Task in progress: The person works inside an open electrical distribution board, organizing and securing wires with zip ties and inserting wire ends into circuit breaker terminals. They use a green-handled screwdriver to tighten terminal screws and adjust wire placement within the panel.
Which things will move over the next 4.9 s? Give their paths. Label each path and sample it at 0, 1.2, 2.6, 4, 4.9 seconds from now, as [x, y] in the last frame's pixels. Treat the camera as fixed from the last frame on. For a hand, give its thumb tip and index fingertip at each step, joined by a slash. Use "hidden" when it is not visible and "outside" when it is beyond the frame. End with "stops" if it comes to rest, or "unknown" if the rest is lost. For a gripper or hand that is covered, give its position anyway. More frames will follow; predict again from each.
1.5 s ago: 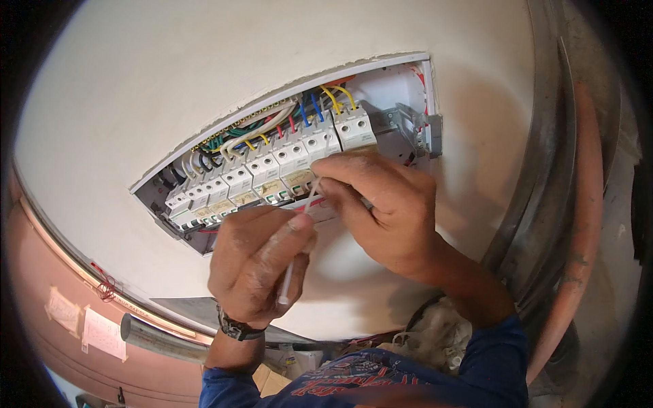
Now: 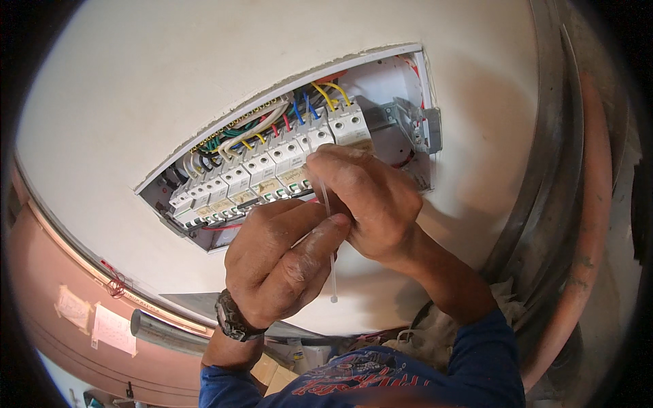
white zip tie: [328, 207] [374, 191] [344, 184] [320, 157] [286, 132]
left hand: [326, 232]/[344, 216] [365, 227]/[397, 208] [320, 208]/[326, 176] [313, 184]/[322, 167] [284, 142]/[285, 129]
right hand: [317, 190]/[316, 157] [349, 175]/[346, 151] [333, 149]/[325, 128] [326, 130]/[325, 101] [368, 191]/[380, 165]

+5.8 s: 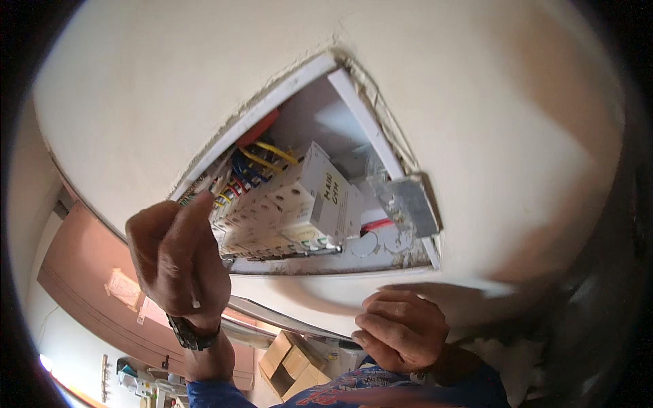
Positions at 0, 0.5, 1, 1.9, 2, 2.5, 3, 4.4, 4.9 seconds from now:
white zip tie: [211, 194] [199, 211] [196, 239] [296, 305] [295, 308] [395, 250] [387, 105] [253, 253] [232, 277]
left hand: [199, 211]/[200, 186] [201, 219]/[189, 196] [209, 231]/[199, 201] [296, 322]/[291, 341] [300, 326]/[300, 348] [327, 328]/[310, 328] [284, 278]/[279, 254] [250, 281]/[226, 284] [207, 283]/[214, 270]
right hand: [349, 335]/[359, 316] [354, 344]/[365, 318] [358, 340]/[364, 319] [296, 324]/[302, 294] [286, 319]/[291, 294] [379, 210]/[384, 187] [418, 107]/[424, 101] [263, 210]/[268, 205] [263, 267]/[261, 251]

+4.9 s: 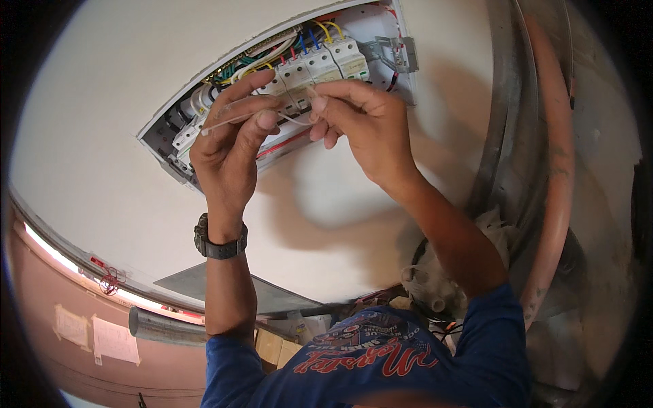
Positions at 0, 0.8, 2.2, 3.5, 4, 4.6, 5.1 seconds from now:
white zip tie: [284, 116] [266, 160] [252, 158] [251, 154] [252, 181] [260, 191] [265, 192]
left hand: [269, 113]/[278, 101] [237, 144]/[245, 136] [228, 161]/[230, 155] [222, 152]/[231, 152] [222, 177]/[231, 170] [230, 194]/[232, 186] [231, 190]/[237, 183]
right hand: [315, 101]/[307, 96] [282, 172]/[277, 162] [284, 169]/[279, 156] [272, 203]/[280, 162] [300, 198]/[293, 185] [298, 200]/[306, 191] [295, 210]/[304, 189]

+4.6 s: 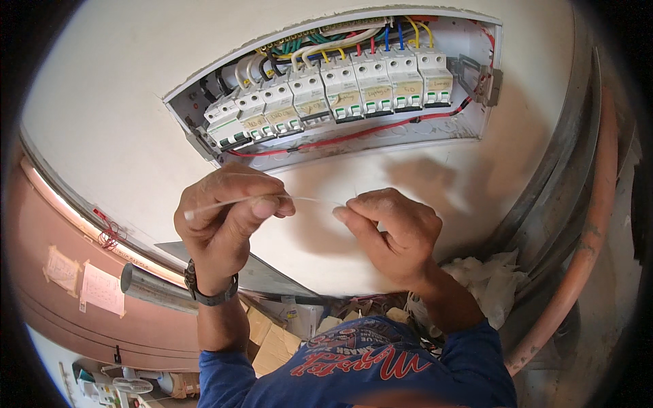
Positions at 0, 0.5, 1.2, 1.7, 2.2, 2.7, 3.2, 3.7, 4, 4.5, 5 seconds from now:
white zip tie: [304, 199] [309, 200] [391, 183] [395, 189] [382, 183] [403, 198] [400, 186] [356, 116] [348, 111] [343, 94] [361, 119]
left hand: [271, 200]/[274, 189] [272, 194]/[279, 184] [326, 106]/[322, 59] [308, 43]/outside [297, 31]/outside [307, 44]/outside [340, 212]/[329, 131] [332, 179]/[311, 114] [336, 133]/[343, 113] [332, 128]/[374, 99] [372, 159]/[397, 129]
right hand: [340, 213]/[353, 207] [334, 224]/[350, 203] [389, 203]/[391, 195] [391, 212]/[392, 206] [379, 203]/[382, 196] [397, 219]/[402, 209] [420, 190]/[419, 170] [364, 127]/[378, 91] [370, 114]/[395, 86] [401, 193]/[425, 170] [400, 205]/[408, 191]

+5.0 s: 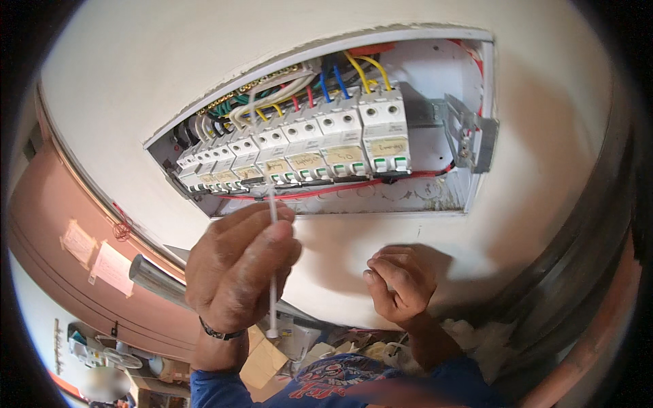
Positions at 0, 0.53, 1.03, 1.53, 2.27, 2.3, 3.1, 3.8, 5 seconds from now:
white zip tie: [271, 199] [253, 202] [233, 202] [284, 162] [312, 165] [311, 166] [346, 183] [330, 164] [375, 213]
left hand: [296, 237]/[294, 221] [263, 244]/[250, 217] [216, 327]/[182, 244] [305, 201]/[287, 172] [289, 207]/[324, 171] [287, 209]/[324, 172] [337, 263]/[348, 190] [326, 257]/[345, 167] [330, 184]/[367, 157]
right hand: [365, 271]/[372, 259] [364, 276]/[363, 267] [365, 277]/[363, 269] [362, 276]/[363, 270] [358, 278]/[361, 269] [357, 279]/[361, 269] [328, 283]/[346, 242] [340, 286]/[342, 283] [376, 312]/[447, 300]

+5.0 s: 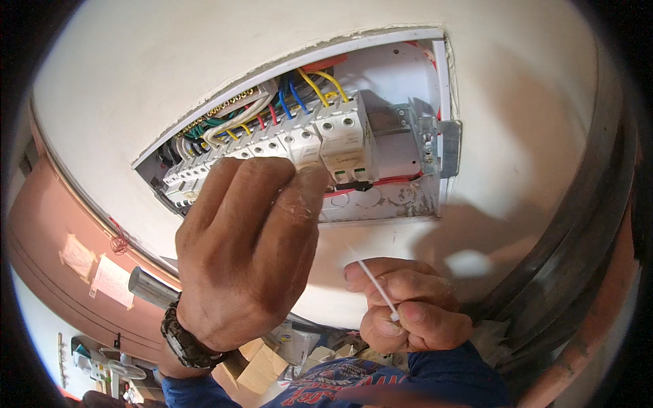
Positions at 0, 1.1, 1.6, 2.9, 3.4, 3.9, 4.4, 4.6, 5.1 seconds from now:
white zip tie: [332, 226] [325, 203] [324, 195] [291, 200] [275, 236] [298, 222] [311, 257] [303, 249] [313, 215]
left hand: [292, 199]/[319, 174] [281, 198]/[303, 172] [286, 189]/[305, 164] [257, 194]/[262, 168] [251, 245]/[237, 224] [268, 247]/[256, 236] [276, 269]/[293, 239] [271, 238]/[280, 178] [283, 281]/[302, 261]
right hand: [344, 319]/[400, 312] [417, 237]/[433, 211] [421, 222]/[433, 195] [439, 261]/[450, 248] [432, 278]/[439, 255] [425, 279]/[444, 261] [449, 274]/[456, 276] [450, 289]/[459, 284] [338, 341]/[386, 335]

